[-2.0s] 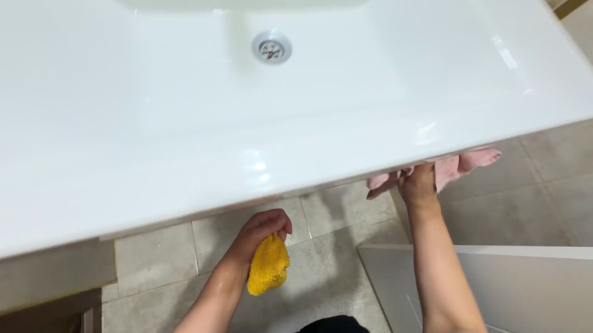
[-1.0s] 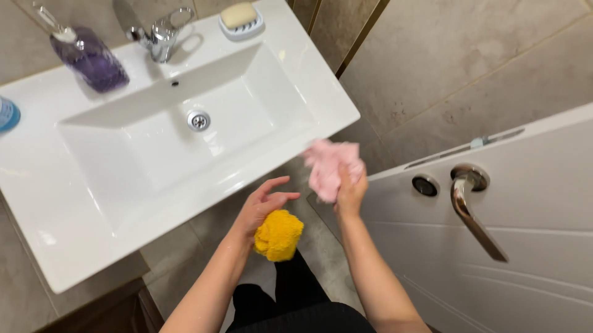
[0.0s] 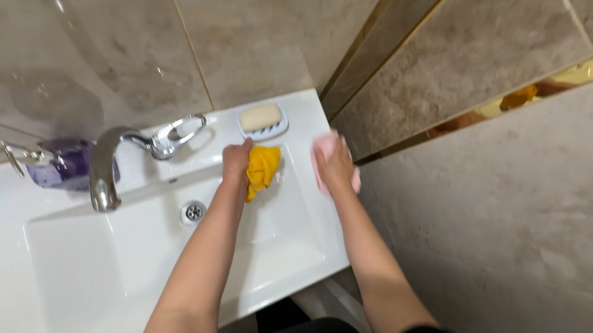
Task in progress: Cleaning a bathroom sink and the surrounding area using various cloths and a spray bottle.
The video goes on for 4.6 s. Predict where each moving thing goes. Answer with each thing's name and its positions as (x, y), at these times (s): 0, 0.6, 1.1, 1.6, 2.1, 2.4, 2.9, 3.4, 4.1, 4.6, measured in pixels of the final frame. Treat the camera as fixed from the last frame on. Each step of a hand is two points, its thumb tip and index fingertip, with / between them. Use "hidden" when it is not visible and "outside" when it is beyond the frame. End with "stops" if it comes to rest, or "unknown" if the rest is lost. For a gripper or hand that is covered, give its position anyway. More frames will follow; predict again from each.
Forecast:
pink cloth: (332, 162) (321, 142) (298, 120) (331, 212) (341, 167) (269, 128) (211, 164) (289, 155) (322, 197) (318, 262)
yellow cloth: (262, 169) (256, 171) (238, 195) (218, 254) (199, 278) (192, 273) (186, 279) (209, 251) (244, 175) (206, 233)
soap dish with bar of soap: (262, 121) (257, 135) (239, 160) (220, 227) (199, 244) (188, 235) (181, 239) (205, 212) (242, 141) (233, 129)
left hand: (249, 137)/(251, 144) (243, 141)/(236, 150) (224, 171)/(216, 176) (206, 226)/(203, 231) (185, 244)/(185, 243) (178, 243)/(180, 241) (168, 244)/(172, 241) (193, 223)/(196, 224) (232, 151)/(230, 159) (193, 206)/(192, 207)
right hand: (316, 150)/(339, 133) (302, 128)/(319, 109) (277, 131)/(289, 106) (307, 227)/(318, 197) (319, 156)/(341, 142) (239, 124)/(263, 105) (194, 179)/(189, 160) (273, 184)/(274, 149) (303, 218)/(319, 188) (304, 279)/(311, 256)

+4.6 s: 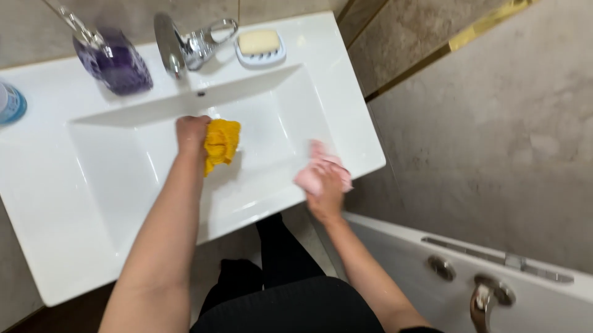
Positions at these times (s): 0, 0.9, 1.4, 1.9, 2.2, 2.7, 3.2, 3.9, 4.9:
pink cloth: (322, 173) (115, 231) (26, 211) (7, 179) outside (7, 187) outside (47, 99) (26, 87)
yellow cloth: (221, 143) (167, 154) stops
blue spray bottle: (10, 103) (10, 103) (10, 103) outside outside outside outside outside outside
purple soap dispenser: (114, 63) (114, 63) (114, 63) (114, 63) (114, 63) (114, 63) (114, 63) (114, 63) (92, 65)
left hand: (208, 118)/(207, 119) (114, 269)/(94, 256) outside outside outside outside outside outside (100, 91)/(65, 40)
right hand: (309, 189)/(317, 167) (111, 268)/(85, 246) (11, 265)/outside outside (4, 235)/outside (26, 227)/outside outside (27, 121)/(30, 86) (36, 122)/(23, 81)

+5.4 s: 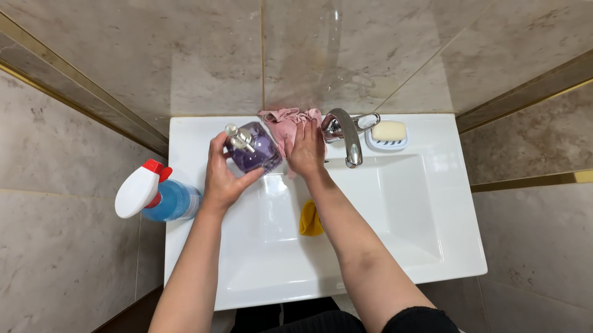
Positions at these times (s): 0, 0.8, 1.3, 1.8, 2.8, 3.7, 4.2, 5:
pink cloth: (291, 130) (298, 168) (314, 208) (319, 230) (336, 241) (303, 203) (326, 250) (241, 26)
purple soap dispenser: (253, 148) (279, 185) (289, 208) (300, 216) (312, 224) (263, 172) (227, 130) (225, 136)
left hand: (263, 171)/(231, 130) (300, 199)/(275, 167) (297, 218)/(279, 170) (307, 237)/(289, 195) (318, 236)/(292, 188) (281, 190)/(243, 160) (254, 136)/(211, 135) (299, 193)/(268, 175)
right hand: (286, 140)/(301, 121) (296, 179)/(301, 157) (322, 190)/(321, 167) (351, 205)/(333, 185) (344, 202)/(328, 198) (321, 178)/(309, 170) (344, 225)/(324, 224) (197, 40)/(204, 49)

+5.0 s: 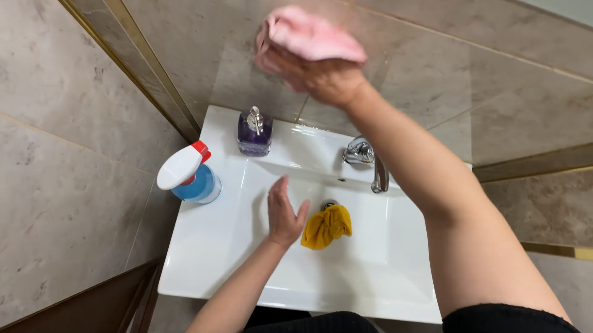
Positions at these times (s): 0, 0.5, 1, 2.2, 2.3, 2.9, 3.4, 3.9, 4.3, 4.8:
pink cloth: (306, 42) (327, 99) (386, 103) (494, 115) (559, 104) (380, 137) (333, 169) (350, 126) (345, 168) (314, 214)
left hand: (305, 199)/(281, 176) (322, 130)/(311, 109) (340, 115)/(354, 103) (336, 195)/(338, 201) (342, 194)/(343, 199) (336, 161)/(341, 155) (325, 163)/(330, 150) (344, 118)/(352, 115) (338, 170)/(343, 153) (303, 191)/(309, 186)
right hand: (267, 43)/(269, 51) (333, 125)/(323, 124) (363, 115)/(361, 98) (465, 112)/(450, 117) (499, 119)/(495, 100) (349, 164)/(361, 138) (348, 193)/(364, 169) (354, 139)/(357, 123) (358, 182)/(358, 166) (367, 185)/(398, 171)

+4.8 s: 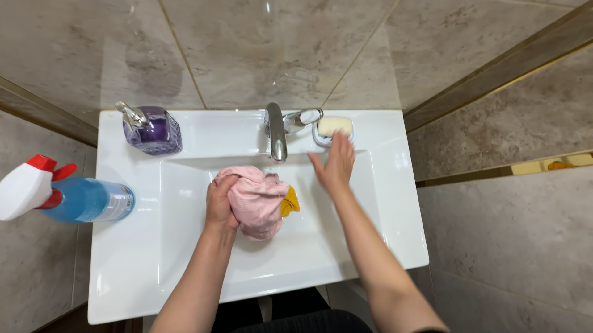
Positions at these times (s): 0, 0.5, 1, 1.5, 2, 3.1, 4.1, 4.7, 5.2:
pink cloth: (255, 200) (255, 209) (278, 196) (278, 137) (290, 118) (295, 119) (298, 149) (282, 120) (287, 108)
soap dish with bar of soap: (334, 130) (354, 134) (378, 135) stops
left hand: (237, 180)/(244, 173) (233, 185)/(242, 177) (253, 172)/(273, 166) (242, 134)/(240, 124) (273, 107)/(280, 111) (257, 93)/(283, 112) (249, 104)/(281, 104) (241, 106)/(292, 101) (245, 102)/(286, 90)
right hand: (309, 156)/(335, 134) (334, 143)/(368, 114) (294, 210)/(296, 184) (316, 144)/(321, 134) (294, 113)/(295, 108) (309, 114)/(295, 107) (290, 149)/(291, 141) (306, 134)/(278, 117) (306, 120)/(287, 93)

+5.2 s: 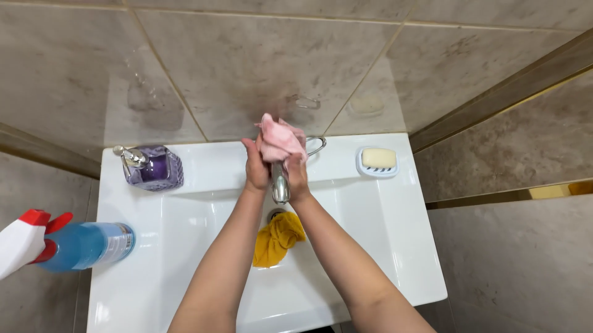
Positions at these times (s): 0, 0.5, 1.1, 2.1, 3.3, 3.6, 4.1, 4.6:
pink cloth: (281, 141) (292, 141) (309, 158) (235, 244) (270, 149) (258, 149) (295, 165) (310, 164)
left hand: (239, 138)/(280, 121) (276, 147)/(273, 142) (295, 165)/(288, 159) (206, 231)/(229, 222) (260, 114)/(292, 147) (262, 138)/(286, 147) (322, 186)/(316, 158) (338, 185)/(328, 157)
right hand: (300, 155)/(280, 127) (278, 151)/(286, 139) (319, 143)/(320, 152) (321, 137)/(310, 141) (318, 260)/(308, 260) (307, 259)/(298, 261) (317, 265)/(309, 264) (373, 180)/(378, 133)

